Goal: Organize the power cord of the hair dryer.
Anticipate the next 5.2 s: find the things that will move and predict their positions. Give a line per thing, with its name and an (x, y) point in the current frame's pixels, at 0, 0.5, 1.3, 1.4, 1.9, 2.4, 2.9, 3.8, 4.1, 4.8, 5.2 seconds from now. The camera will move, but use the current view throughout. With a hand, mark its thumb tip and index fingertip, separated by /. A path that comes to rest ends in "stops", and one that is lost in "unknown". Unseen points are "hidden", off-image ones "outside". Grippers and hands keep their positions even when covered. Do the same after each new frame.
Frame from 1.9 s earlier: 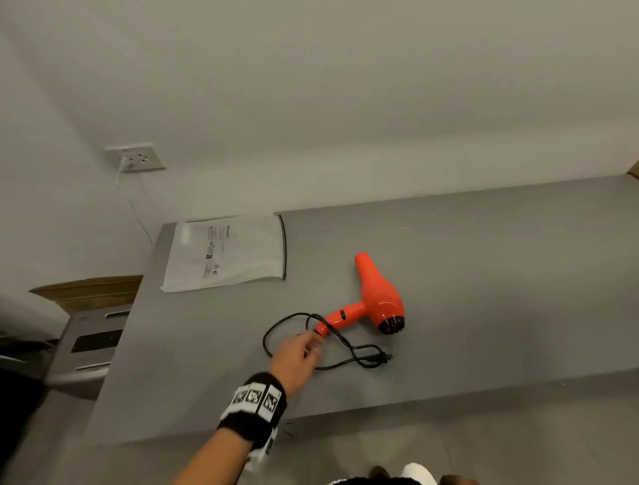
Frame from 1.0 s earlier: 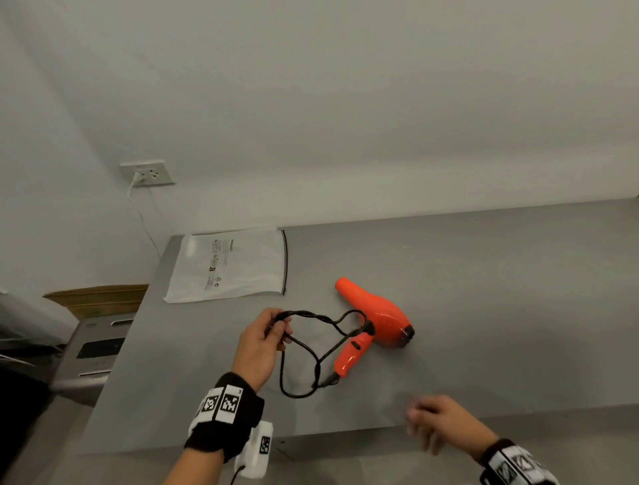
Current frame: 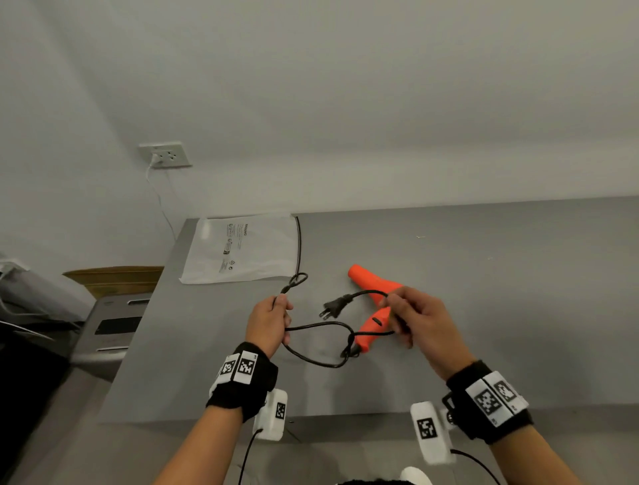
black power cord: (324, 330) (337, 336) (337, 333) (338, 340) (330, 333) (342, 325) (337, 325) (328, 312) (347, 305) (327, 282) (322, 295)
left hand: (280, 296)/(291, 311) (305, 298)/(315, 308) (319, 316)/(319, 308) (321, 319)/(323, 313) (308, 314)/(312, 306) (331, 310)/(339, 300) (328, 309)/(335, 297) (317, 286)/(329, 287) (340, 305)/(350, 300) (237, 244)/(252, 246) (258, 213)/(274, 217)
right hand: (392, 297)/(384, 309) (414, 314)/(409, 315) (373, 331)/(359, 338) (383, 319)/(371, 323) (378, 342)/(377, 358) (379, 306)/(369, 314) (362, 343)/(339, 317) (393, 355)/(370, 337) (343, 310)/(340, 310) (439, 322)/(434, 334) (427, 346)/(430, 355)

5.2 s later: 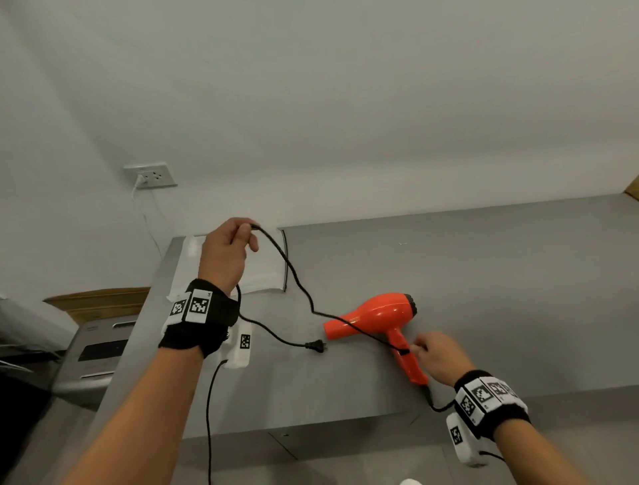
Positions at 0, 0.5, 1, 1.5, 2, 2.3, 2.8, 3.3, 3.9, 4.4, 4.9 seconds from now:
orange hair dryer: (379, 314) (379, 314) (379, 314) (379, 314) (391, 315) (392, 315) (389, 326) (356, 329) (366, 358) (368, 376) (327, 372)
black power cord: (310, 302) (350, 272) (359, 268) (403, 230) (395, 256) (384, 295) (394, 312) (367, 305) (381, 259) (340, 324) (363, 280)
left hand: (244, 225)/(259, 228) (346, 219)/(364, 220) (360, 223)/(376, 216) (384, 365)/(392, 366) (425, 386)/(445, 369) (423, 370)/(429, 361) (400, 409)/(403, 394) (324, 317)/(341, 318) (352, 276)/(354, 297) (327, 265)/(340, 260) (340, 275)/(353, 287)
right hand: (413, 346)/(417, 355) (322, 252)/(318, 265) (329, 271)/(322, 277) (388, 201)/(381, 208) (376, 258)/(380, 232) (388, 262)/(397, 244) (411, 348)/(406, 349) (382, 313)/(388, 325) (368, 253)/(385, 269) (337, 345)/(344, 350) (346, 291)/(371, 284)

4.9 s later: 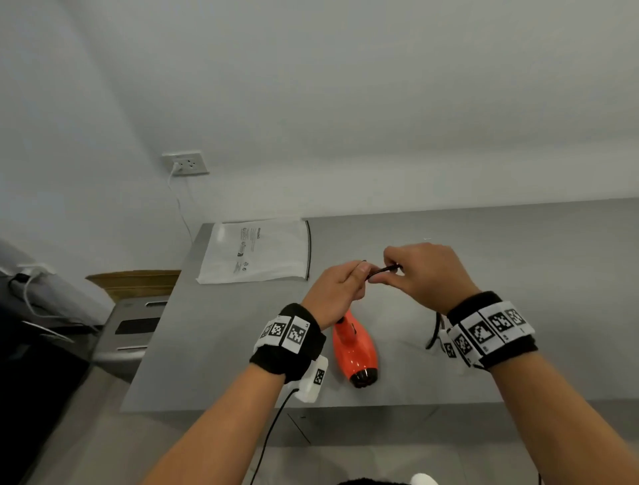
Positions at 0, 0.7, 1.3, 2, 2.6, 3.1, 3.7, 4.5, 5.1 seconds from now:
orange hair dryer: (353, 348) (321, 346) (294, 314) (308, 324) (316, 321) (315, 327) stops
black power cord: (387, 269) (380, 260) (363, 289) (341, 261) (345, 261) (327, 258) (348, 265) (332, 258) (351, 275)
left hand: (365, 263)/(377, 276) (338, 266)/(343, 277) (327, 241)/(312, 258) (327, 233)/(325, 257) (335, 238)/(340, 259) (336, 245)/(348, 241) (345, 238)/(332, 270) (339, 250)/(350, 249) (348, 260)/(345, 274)
right hand: (370, 279)/(395, 273) (399, 253)/(414, 252) (389, 312)/(396, 294) (346, 251)/(342, 258) (341, 251)/(344, 271) (339, 284)/(340, 285) (351, 258)/(354, 259) (344, 280)/(337, 280) (357, 269)/(372, 276)

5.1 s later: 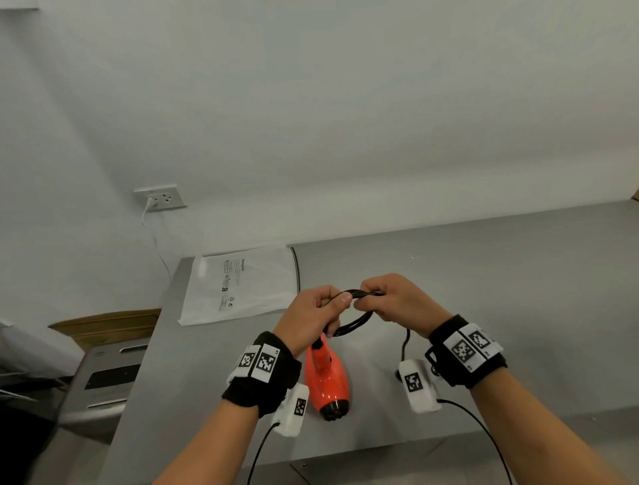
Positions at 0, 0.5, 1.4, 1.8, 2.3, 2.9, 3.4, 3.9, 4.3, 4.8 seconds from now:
orange hair dryer: (326, 378) (328, 377) (331, 377) (329, 376) (331, 372) (337, 373) (334, 374) (333, 361) (331, 354) (337, 358)
black power cord: (351, 310) (345, 306) (354, 305) (343, 310) (345, 311) (356, 302) (352, 302) (334, 299) (329, 297) (347, 292)
left hand: (348, 294)/(345, 310) (329, 282)/(334, 300) (343, 284)/(343, 307) (336, 282)/(335, 303) (338, 283)/(337, 303) (347, 279)/(347, 299) (342, 280)/(345, 298) (322, 269)/(328, 285) (314, 263)/(321, 279) (325, 264)/(332, 281)
right hand: (357, 304)/(374, 310) (372, 361)/(374, 364) (349, 308)/(357, 292) (354, 327)/(355, 332) (437, 350)/(436, 362) (354, 308)/(361, 314) (348, 314)/(345, 310) (344, 392)/(355, 404) (389, 411)/(398, 419) (365, 314)/(346, 326)

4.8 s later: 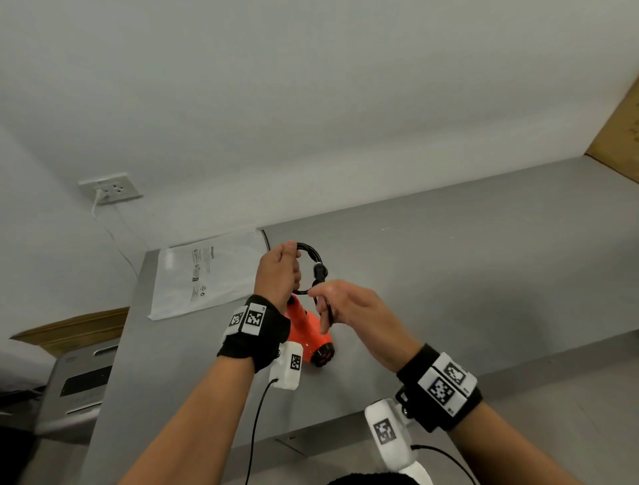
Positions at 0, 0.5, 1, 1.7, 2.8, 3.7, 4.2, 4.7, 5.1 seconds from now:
orange hair dryer: (309, 334) (307, 334) (306, 334) (298, 333) (304, 341) (308, 339) (318, 332) (323, 333) (323, 345)
black power cord: (312, 268) (308, 263) (309, 271) (313, 277) (328, 274) (322, 273) (336, 280) (358, 274) (390, 322)
left hand: (290, 243)/(298, 259) (293, 244)/(308, 254) (304, 252)/(318, 263) (255, 250)/(244, 239) (328, 268)/(331, 272) (325, 260)/(324, 255) (321, 259)/(328, 243) (350, 278)/(359, 247) (336, 361)/(334, 342)
right hand: (327, 287)/(310, 302) (324, 287)/(309, 295) (318, 271)/(321, 265) (330, 259)/(324, 267) (343, 246)/(333, 256) (335, 257)/(328, 255) (349, 274)/(341, 279) (354, 283)/(353, 278) (402, 336)/(392, 322)

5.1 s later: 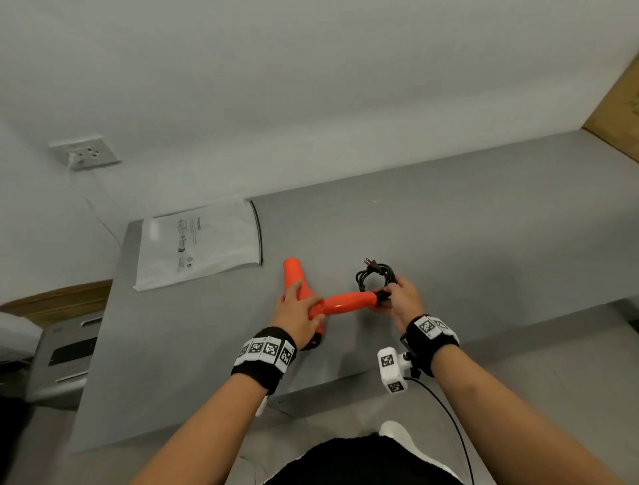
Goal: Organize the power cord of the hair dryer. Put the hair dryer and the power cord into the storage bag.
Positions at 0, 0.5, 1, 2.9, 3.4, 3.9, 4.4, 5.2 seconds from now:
orange hair dryer: (308, 302) (303, 290) (300, 285) (295, 303) (295, 303) (295, 303) (295, 303) (304, 298)
black power cord: (375, 279) (370, 274) (359, 273) (359, 273) (359, 273) (359, 273) (359, 273) (367, 271)
white zip storage bag: (199, 244) (199, 244) (199, 244) hidden (216, 265) (228, 270) (210, 298) (198, 281)
left hand: (321, 318)/(320, 300) (325, 304)/(321, 287) (325, 301)/(320, 285) unknown
right hand: (388, 294)/(378, 281) (379, 282)/(378, 283) (393, 300)/(390, 296) unknown

